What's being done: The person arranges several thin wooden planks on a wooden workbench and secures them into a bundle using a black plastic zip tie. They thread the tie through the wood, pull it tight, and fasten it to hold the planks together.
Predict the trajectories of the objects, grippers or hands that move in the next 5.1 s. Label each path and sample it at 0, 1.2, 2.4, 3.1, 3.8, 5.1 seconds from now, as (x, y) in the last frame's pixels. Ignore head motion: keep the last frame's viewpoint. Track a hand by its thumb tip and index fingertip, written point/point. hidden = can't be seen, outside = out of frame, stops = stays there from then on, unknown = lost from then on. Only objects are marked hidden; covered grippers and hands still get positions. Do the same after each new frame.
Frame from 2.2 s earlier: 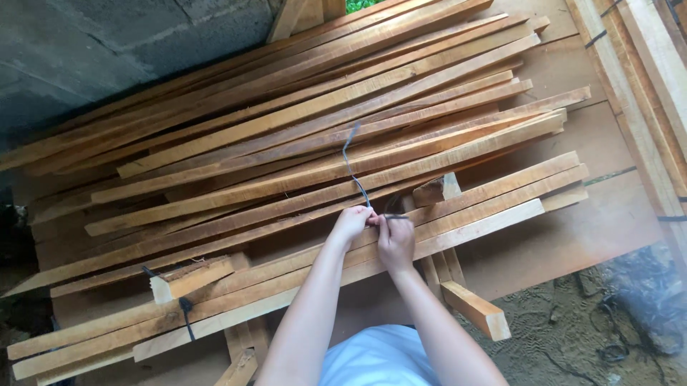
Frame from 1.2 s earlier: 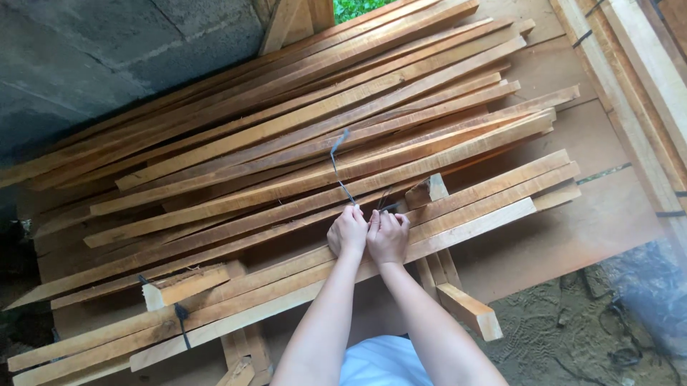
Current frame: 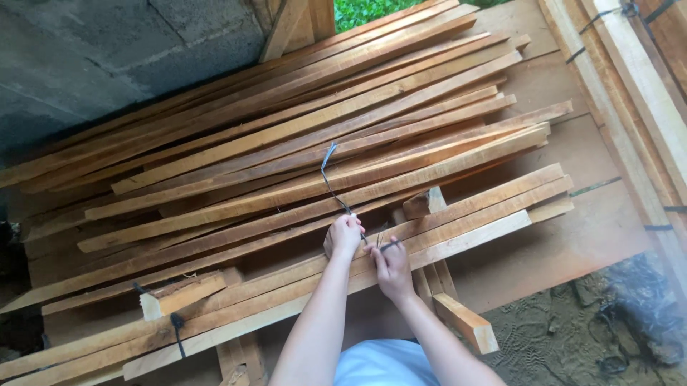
black plastic tie: (363, 235) (358, 220) (362, 225) (366, 232) (370, 249) (372, 245)
left hand: (350, 218)/(362, 227) (355, 204)/(360, 206) (361, 230)/(362, 229) (362, 232)/(363, 230) (351, 241)/(353, 241) (349, 213)/(348, 215)
right hand: (372, 246)/(367, 254) (358, 228)/(358, 226) (364, 235)/(362, 227) (355, 239)/(367, 244) (383, 256)/(388, 258) (383, 255)/(380, 260)

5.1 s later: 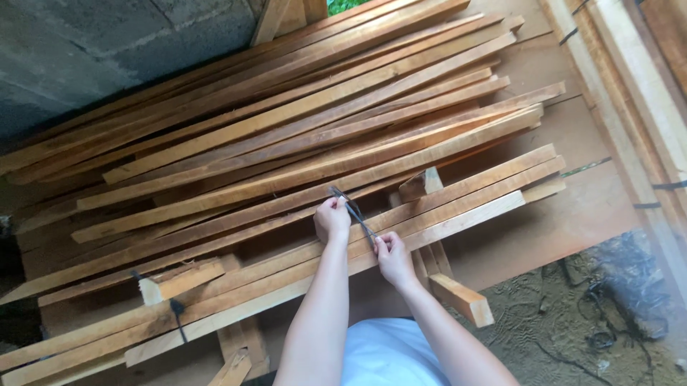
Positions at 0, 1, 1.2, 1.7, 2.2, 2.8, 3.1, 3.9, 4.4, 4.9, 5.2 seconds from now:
bundle of wooden planks: (295, 270) (294, 268) (294, 268) (308, 300) (314, 299) (315, 301) (318, 305) (284, 342) (240, 339) (222, 330) (214, 335)
black plastic tie: (366, 232) (363, 227) (367, 232) (387, 243) (384, 245) (385, 244) (397, 252) (403, 290) hidden hidden hidden
left hand: (342, 201)/(340, 203) (312, 256)/(297, 257) (313, 261)/(296, 257) (325, 312)/(298, 280) (320, 320)/(304, 283) (316, 321)/(303, 285) (319, 321)/(304, 286) (294, 334)/(280, 318) outside (128, 385)/(155, 365) (127, 381)/(148, 373)
right hand: (377, 241)/(374, 246) (310, 247)/(342, 236) (316, 248)/(342, 234) (341, 305)/(352, 265) (361, 312)/(351, 268) (362, 310)/(357, 270) (362, 312)/(355, 269) (316, 324)/(314, 297) (142, 375)/(166, 343) (142, 366)/(167, 340) (137, 370)/(148, 346)

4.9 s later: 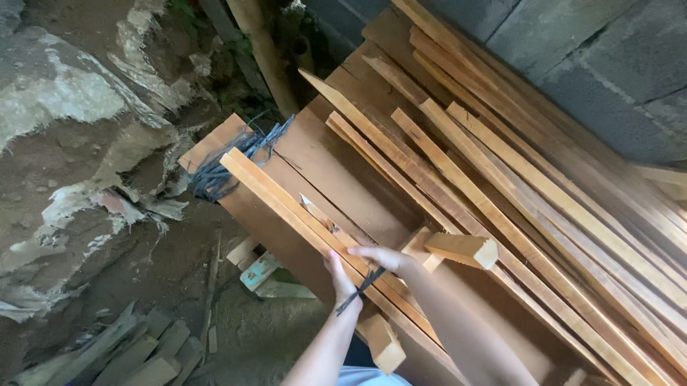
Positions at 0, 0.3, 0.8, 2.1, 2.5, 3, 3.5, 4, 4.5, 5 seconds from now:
bundle of wooden planks: (413, 311) (411, 308) (428, 336) (446, 365) outside outside outside outside (465, 357) (496, 358)
left hand: (329, 247)/(331, 248) (333, 245)/(324, 246) (307, 300)/(307, 288) (460, 380)/(453, 370) outside outside outside (463, 378)/(438, 361) (451, 342)/(431, 337) outside
right hand: (350, 252)/(356, 247) (350, 252)/(349, 235) (397, 285)/(395, 272) outside/(470, 371) outside outside outside outside/(482, 378) outside/(511, 355) outside

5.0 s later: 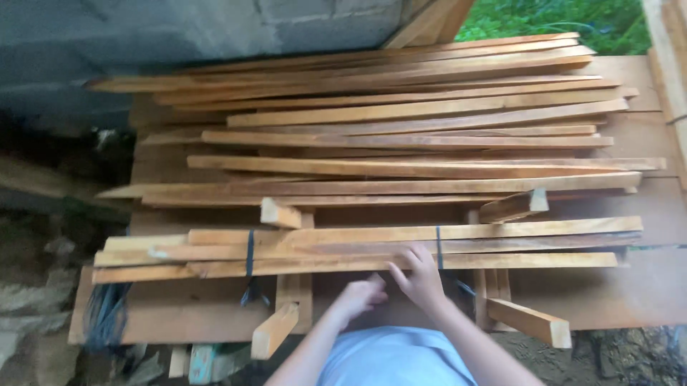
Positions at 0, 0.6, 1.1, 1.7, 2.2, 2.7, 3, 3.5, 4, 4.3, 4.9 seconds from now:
bundle of wooden planks: (360, 250) (365, 248) (366, 243) (367, 246) (358, 248) (354, 244) (327, 248) (311, 243) (309, 245) (327, 247) (371, 255)
black plastic tie: (439, 247) (434, 244) (435, 240) (439, 233) (436, 230) (436, 230) (419, 237) (394, 234) (390, 234) (408, 238) (436, 259)
left hand: (378, 272)/(380, 281) (412, 269)/(408, 221) (412, 265)/(409, 216) (369, 272)/(364, 219) (367, 271)/(363, 221) (366, 239)/(351, 219) (295, 252)/(292, 245) (204, 248)/(210, 263) (212, 245)/(213, 256) (212, 239)/(209, 278) (337, 223)/(288, 211)
right hand: (389, 266)/(395, 254) (479, 237)/(458, 239) (477, 231)/(461, 239) (385, 271)/(389, 219) (390, 272)/(383, 221) (365, 232)/(372, 223) (299, 261)/(298, 251) (210, 237)/(232, 234) (197, 243)/(219, 226) (280, 259)/(275, 242) (396, 239)/(414, 234)

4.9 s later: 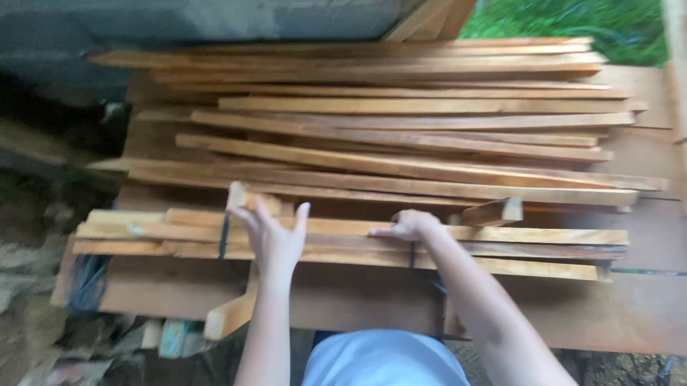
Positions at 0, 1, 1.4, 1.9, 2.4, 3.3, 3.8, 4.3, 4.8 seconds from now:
bundle of wooden planks: (349, 242) (351, 275) (352, 273) (343, 272) (351, 266) (321, 274) (297, 266) (301, 266) (327, 270)
black plastic tie: (412, 253) hidden hidden (408, 277) (413, 270) (392, 279) (360, 270) (376, 255) (424, 272)
left hand: (312, 206)/(264, 190) (341, 295)/(343, 258) (346, 293)/(347, 258) (383, 295)/(388, 253) (391, 290)/(394, 252) (173, 266)/(182, 285) (181, 260)/(192, 270) (185, 284)/(205, 281) (294, 301)/(313, 297)
right hand: (374, 229)/(396, 226) (370, 301)/(384, 264) (372, 300)/(386, 264) (392, 296)/(413, 254) (394, 287)/(417, 256) (199, 260)/(217, 253) (165, 259)/(202, 251) (225, 238)/(232, 229) (367, 239)/(388, 252)

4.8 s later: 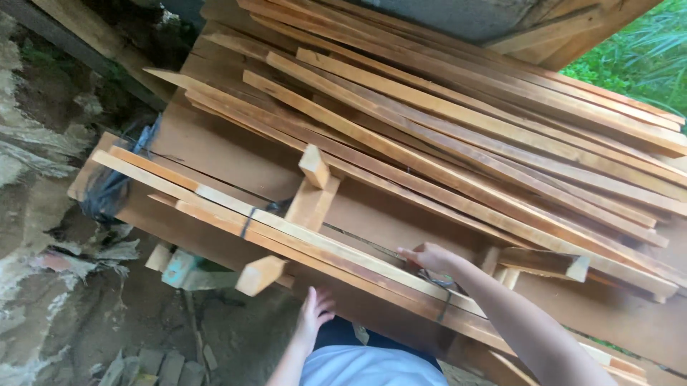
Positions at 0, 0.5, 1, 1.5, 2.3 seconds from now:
bundle of wooden planks: (349, 268) (356, 271) (363, 267) (457, 350) outside
black plastic tie: (445, 303) (449, 317) (489, 323) outside outside
left hand: (310, 289)/(326, 289) (297, 259)/(310, 258) (312, 256)/(318, 260) (419, 368)/(414, 323) outside
right hand: (398, 251)/(412, 270) (398, 266)/(404, 278) (423, 267)/(434, 286) outside outside

